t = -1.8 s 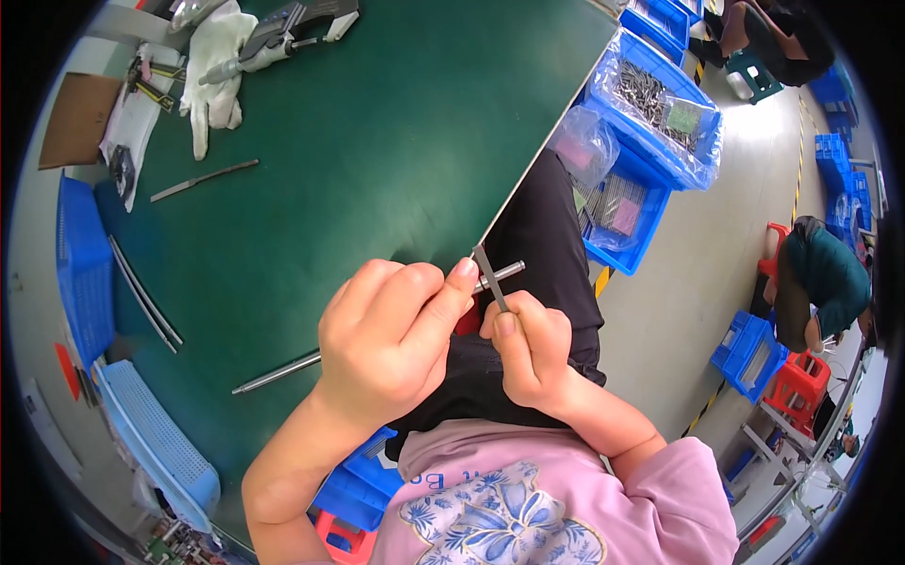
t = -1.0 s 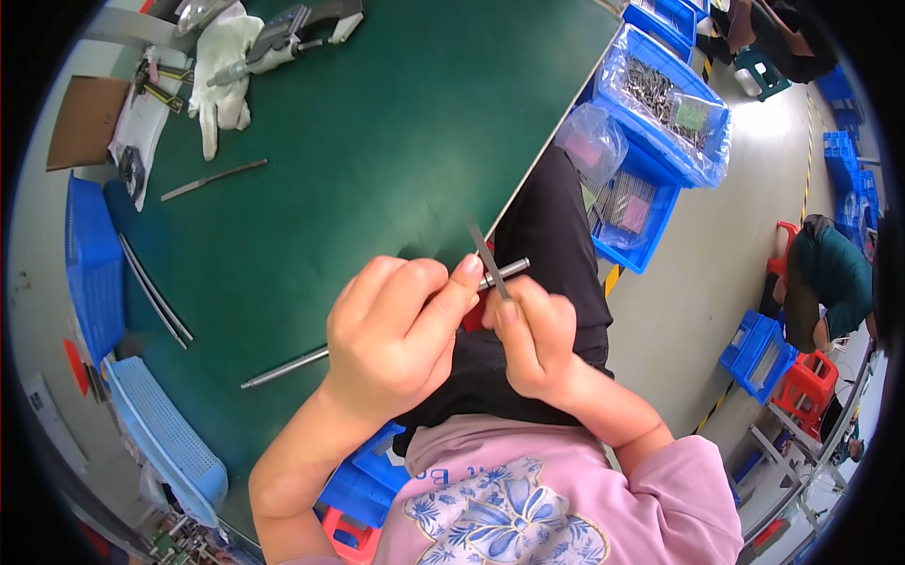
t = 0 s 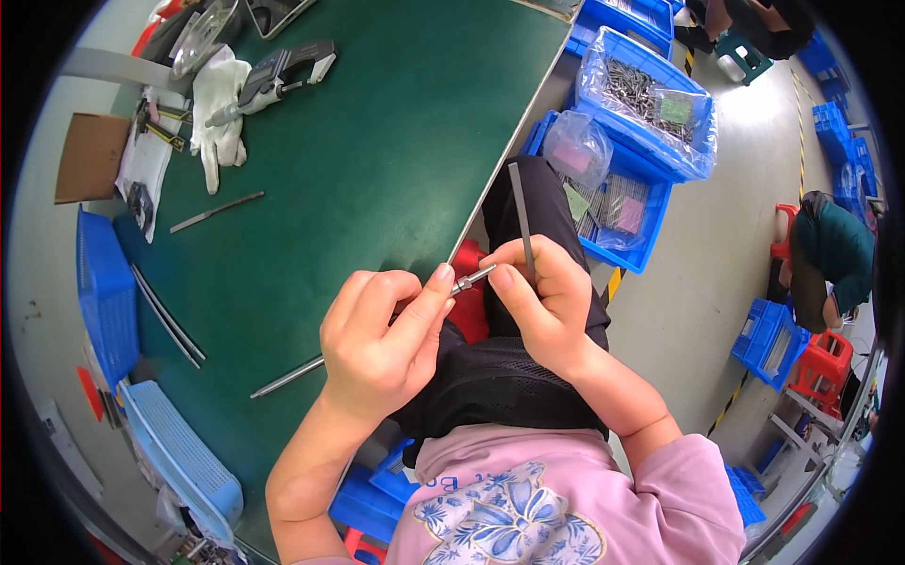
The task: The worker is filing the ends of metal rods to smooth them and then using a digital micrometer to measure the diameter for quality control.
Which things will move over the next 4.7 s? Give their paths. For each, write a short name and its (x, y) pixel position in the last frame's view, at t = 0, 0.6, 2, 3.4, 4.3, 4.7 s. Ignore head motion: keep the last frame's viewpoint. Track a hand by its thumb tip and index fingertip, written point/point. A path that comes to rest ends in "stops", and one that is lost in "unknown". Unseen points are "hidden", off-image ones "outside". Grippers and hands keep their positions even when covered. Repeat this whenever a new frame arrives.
narrow dark hand file: (526, 233) (525, 232) (477, 281) (483, 284) (571, 311) (528, 273)
left hand: (436, 302)/(451, 266) (436, 297)/(448, 267) (438, 298)/(449, 268) (440, 291)/(449, 271) (446, 290)/(448, 267) (453, 292)/(456, 268)
right hand: (487, 271)/(490, 268) (484, 267)/(481, 258) (470, 305)/(472, 315) (474, 297)/(474, 312) (555, 336)/(557, 292) (541, 329)/(528, 275)

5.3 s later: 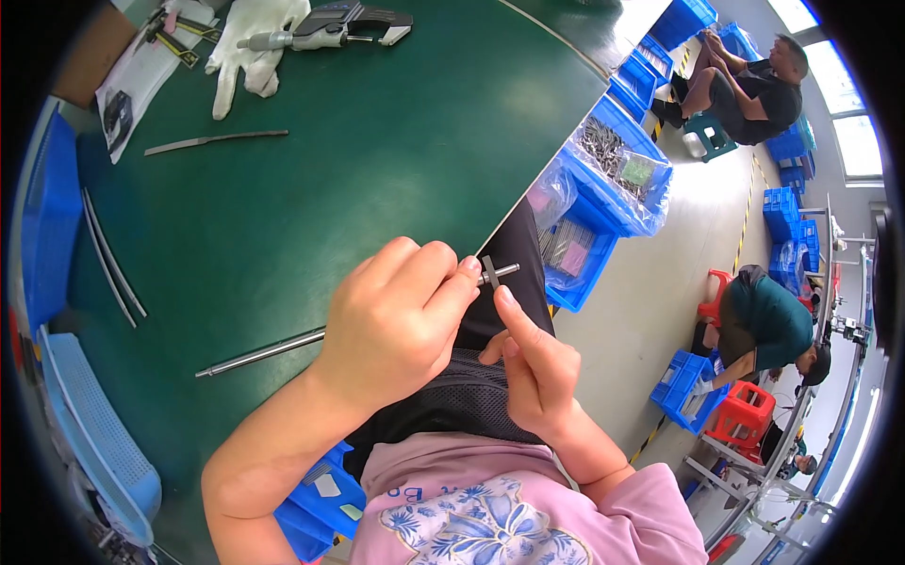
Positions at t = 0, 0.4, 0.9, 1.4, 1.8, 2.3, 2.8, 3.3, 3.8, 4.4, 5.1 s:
long steel rod: (318, 335) (319, 335) (319, 335) (319, 334) (318, 335) (318, 332) (317, 334) (313, 338) (325, 326) (364, 297) (343, 305)
narrow dark hand file: (495, 281) (494, 275) (492, 284) (494, 290) (489, 278) (491, 288) (484, 276) (470, 266) (509, 99) (529, 48) (529, 48)
white glove: (252, 40) (252, 40) (252, 40) (252, 40) (252, 40) (252, 40) (252, 40) (252, 40) (252, 40) (281, 37) outside
left hand: (460, 286)/(468, 269) (461, 287)/(472, 271) (460, 290)/(462, 275) (460, 286)/(461, 279) (459, 285)/(468, 274) (456, 293)/(463, 277) (454, 293)/(463, 277) (449, 295)/(459, 283) (465, 280)/(452, 287) (486, 278)/(492, 266) (475, 276)/(471, 273)
right hand: (504, 342)/(497, 290) (506, 337)/(496, 288) (511, 341)/(498, 292) (510, 348)/(498, 296) (507, 346)/(495, 297) (513, 355)/(498, 296) (507, 348)/(493, 290) (497, 343)/(485, 287) (541, 135)/(536, 92) (306, 9)/(338, 0) outside

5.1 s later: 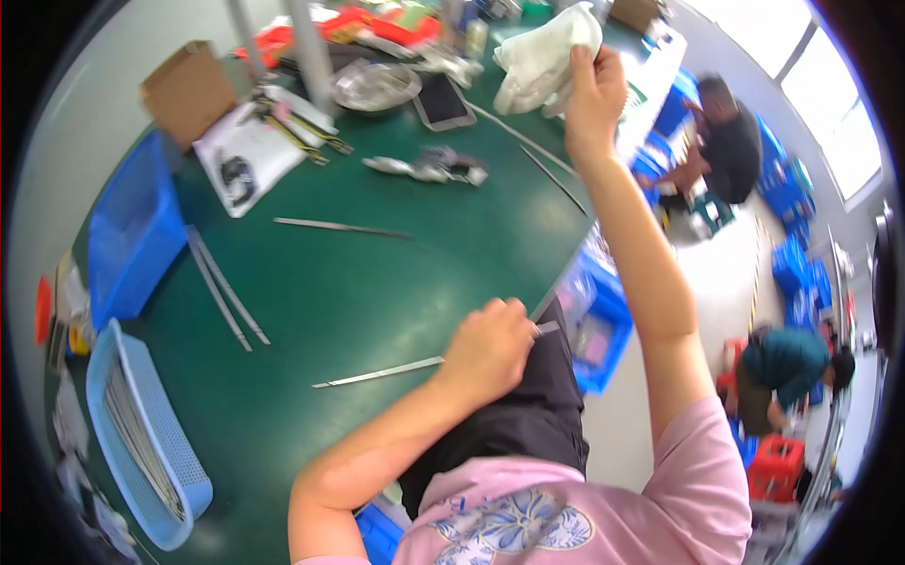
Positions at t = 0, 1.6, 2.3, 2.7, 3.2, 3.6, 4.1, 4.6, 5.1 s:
long steel rod: (430, 362) (416, 357) (418, 365) (422, 363) (439, 363) (445, 357) (431, 371) (439, 380) (433, 382)
white glove: (544, 59) (523, 349) (516, 350) (568, 325) (557, 156) stops
digital micrometer: (433, 168) (433, 168) (433, 168) (433, 168) (441, 169) (441, 189) (607, 266) (593, 359) (586, 362)
left hand: (524, 343)/(522, 339) (509, 354)/(515, 343) (507, 354)/(510, 347) (518, 352)/(519, 343) (538, 352)/(531, 348) (534, 350)/(534, 345) (522, 376)/(526, 362) (517, 415)/(527, 403) (515, 422)/(527, 408)
right hand: (571, 55)/(572, 61) (529, 343)/(530, 338) (528, 352)/(528, 341) (580, 292)/(580, 281) (468, 173)/(464, 156) (446, 198)/(452, 175) (618, 237)/(574, 242) (619, 312)/(567, 364) (614, 316)/(559, 370)

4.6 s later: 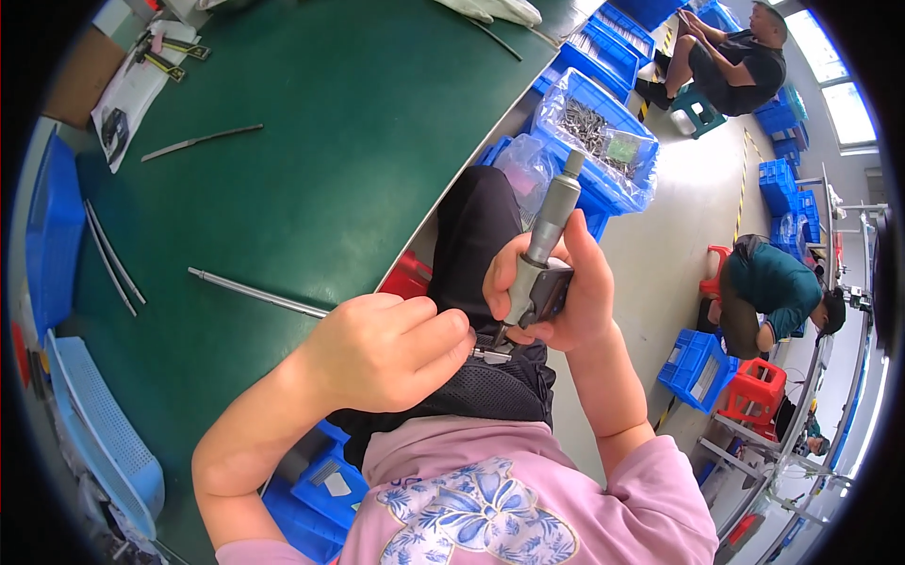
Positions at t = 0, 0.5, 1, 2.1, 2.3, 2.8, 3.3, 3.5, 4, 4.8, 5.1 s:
long steel rod: (320, 314) (316, 316) (318, 314) (307, 310) (302, 300) (316, 315) (312, 314) (314, 311) (305, 309) stops
digital micrometer: (537, 278) (524, 283) (516, 285) (502, 280) (497, 280) (519, 305) (518, 302) (520, 302) (510, 301) (514, 299) (507, 299)
left hand: (435, 354)/(446, 337) (433, 364)/(448, 345) (436, 365)/(432, 352) (425, 359)/(433, 341) (423, 346)/(428, 336) (427, 375)/(442, 358) (425, 372)/(441, 354) (423, 370)/(441, 355) (419, 365)/(430, 354) (424, 361)/(433, 354) (417, 360)/(430, 352)
right hand: (583, 202)/(502, 281) (576, 208)/(488, 291) (572, 203)/(486, 291) (546, 193)/(457, 284) (516, 229)/(443, 266) (552, 223)/(476, 295) (551, 222)/(473, 288) (553, 220)/(465, 294) (542, 216)/(444, 297) (543, 220)/(450, 291) (534, 217)/(435, 297)

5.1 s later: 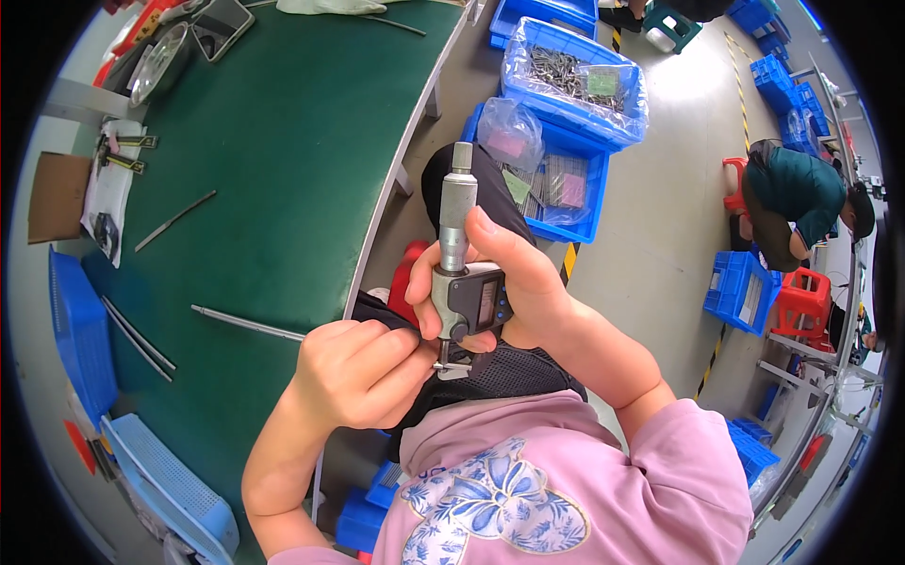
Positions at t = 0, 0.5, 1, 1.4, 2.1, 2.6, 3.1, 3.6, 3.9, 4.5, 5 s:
long steel rod: (297, 336) (298, 338) (294, 336) (291, 335) (293, 329) (313, 297) (331, 295) (324, 297) (305, 308) (285, 317) (282, 332)
flat steel hand file: (174, 219) (174, 219) (174, 219) (174, 219) (174, 219) (174, 219) (174, 219) (173, 215) (173, 199) (387, 112) (396, 232)
digital micrometer: (464, 290) (469, 288) (463, 284) (465, 283) (465, 269) (304, 77) (235, 88) (214, 94) stops
left hand: (416, 360)/(423, 351) (418, 360)/(426, 350) (412, 365)/(421, 344) (412, 367)/(420, 346) (412, 362)/(422, 339) (426, 286)/(431, 267) (430, 240)/(426, 228) (417, 241)/(410, 231) (409, 237)/(397, 225) (384, 242)/(378, 229) (386, 255)/(382, 231)
right hand: (479, 193)/(408, 299) (486, 191)/(419, 290) (477, 194)/(410, 294) (479, 191)/(409, 291) (477, 186)/(408, 286) (281, 62)/(310, 72) (228, 87)/(252, 69) (209, 188)/(210, 180) (223, 186)/(222, 177) (448, 154)/(426, 165) (436, 258)/(414, 264)

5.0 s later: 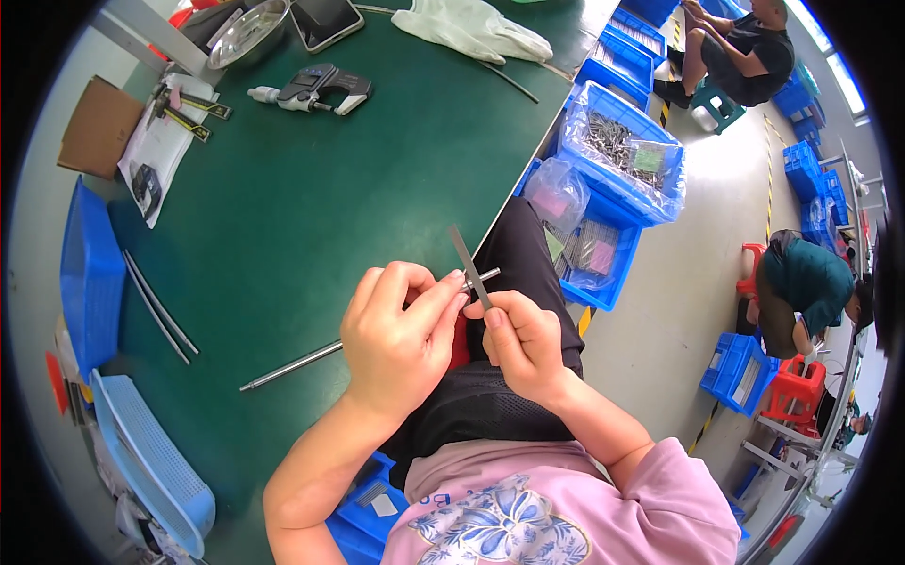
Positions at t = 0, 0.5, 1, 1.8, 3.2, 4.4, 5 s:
long steel rod: (337, 347) (343, 361) (344, 361) (344, 364) (344, 361) stops
right hand: (494, 307)/(472, 308) (477, 311)/(469, 301) (480, 318)/(473, 311) (481, 313)/(473, 308) (481, 316)/(474, 314) (485, 308)/(471, 309) (509, 328)/(491, 322)

